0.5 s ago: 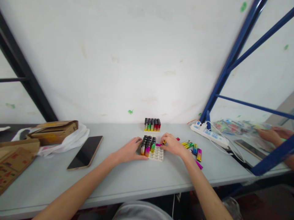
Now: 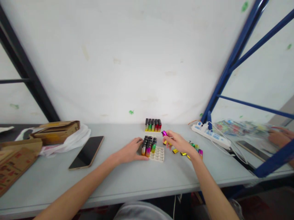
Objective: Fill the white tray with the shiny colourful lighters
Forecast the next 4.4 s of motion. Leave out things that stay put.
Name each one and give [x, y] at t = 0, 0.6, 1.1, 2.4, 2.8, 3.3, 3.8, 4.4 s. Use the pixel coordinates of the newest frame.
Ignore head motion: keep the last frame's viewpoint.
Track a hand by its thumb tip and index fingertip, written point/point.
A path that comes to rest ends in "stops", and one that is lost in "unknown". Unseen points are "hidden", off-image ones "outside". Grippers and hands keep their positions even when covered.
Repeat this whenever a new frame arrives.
magenta and gold lighter: [166, 137] [163, 137] [163, 137] [153, 148] stops
silver and gold lighter: hidden hidden hidden hidden [177, 149] [174, 144] [168, 137] [163, 135]
right hand: [163, 138]/[164, 141] [157, 134]/[162, 143] [158, 134]/[163, 142] [154, 151]/[159, 151] [193, 145]/[191, 140] [178, 147]/[177, 145] [168, 133]/[169, 134] [158, 133]/[164, 141]

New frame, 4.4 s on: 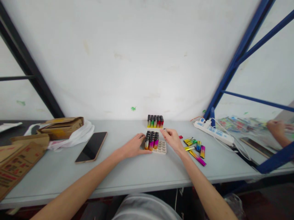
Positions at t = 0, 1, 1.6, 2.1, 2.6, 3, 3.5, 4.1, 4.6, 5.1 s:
silver and gold lighter: [165, 131] hidden [155, 145] [156, 146] [154, 148] stops
green and gold lighter: [190, 142] [190, 142] [190, 142] [190, 142] [190, 142] [192, 141] [186, 136] [170, 127] [163, 131] [167, 133]
silver and gold lighter: [188, 140] [188, 140] [188, 140] [188, 140] [188, 140] [188, 140] [182, 135] stops

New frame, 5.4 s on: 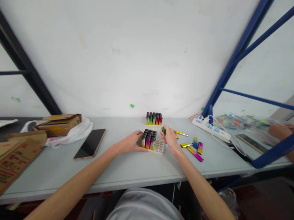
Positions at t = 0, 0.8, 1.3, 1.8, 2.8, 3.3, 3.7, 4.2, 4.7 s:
green and gold lighter: [164, 131] [161, 134] [159, 136] stops
silver and gold lighter: [182, 133] [182, 133] [182, 133] [182, 133] [176, 122] [167, 124] [165, 128] stops
right hand: [163, 125]/[165, 135] [158, 130]/[159, 129] [158, 135]/[160, 133] [157, 137]/[157, 135] [180, 122]/[179, 121] [166, 120]/[164, 124] [162, 126]/[166, 135] [161, 126]/[165, 135] [161, 125]/[160, 130]

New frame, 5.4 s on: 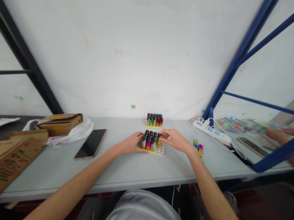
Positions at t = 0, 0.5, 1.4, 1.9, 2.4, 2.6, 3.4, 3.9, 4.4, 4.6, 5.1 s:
magenta and gold lighter: [201, 150] [201, 150] [201, 150] [200, 149] [193, 136] [188, 132] [167, 131] [168, 129] [164, 138] [163, 140] [158, 142]
right hand: [159, 139]/[159, 138] [158, 138]/[159, 137] [187, 130]/[187, 130] [196, 150]/[201, 145] [187, 139]/[191, 138] [183, 132]/[184, 132] [161, 130]/[166, 136] [163, 128]/[166, 135] [160, 135]/[166, 141] [160, 140]/[165, 146] [156, 143]/[162, 148]

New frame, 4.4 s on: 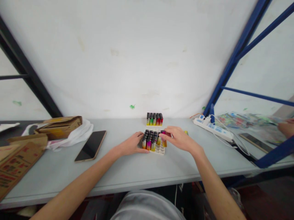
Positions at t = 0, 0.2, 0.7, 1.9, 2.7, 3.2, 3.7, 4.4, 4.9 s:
magenta and gold lighter: [164, 138] [163, 140] [159, 142] [159, 142] [159, 142] [159, 142] [159, 142] hidden hidden
blue and gold lighter: [186, 133] [186, 133] [186, 133] [179, 122] [171, 127] [167, 130] [164, 128] [159, 144] [158, 145]
right hand: [160, 135]/[166, 141] [161, 140]/[165, 146] [157, 143]/[163, 148] [177, 123]/[176, 122] unknown

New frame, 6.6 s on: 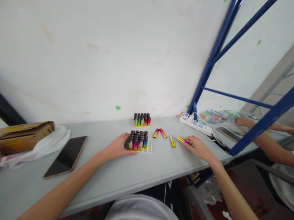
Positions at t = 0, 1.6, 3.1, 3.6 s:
magenta and gold lighter: [185, 141] hidden hidden [165, 130]
red and gold lighter: [163, 133] hidden [154, 138] [147, 142]

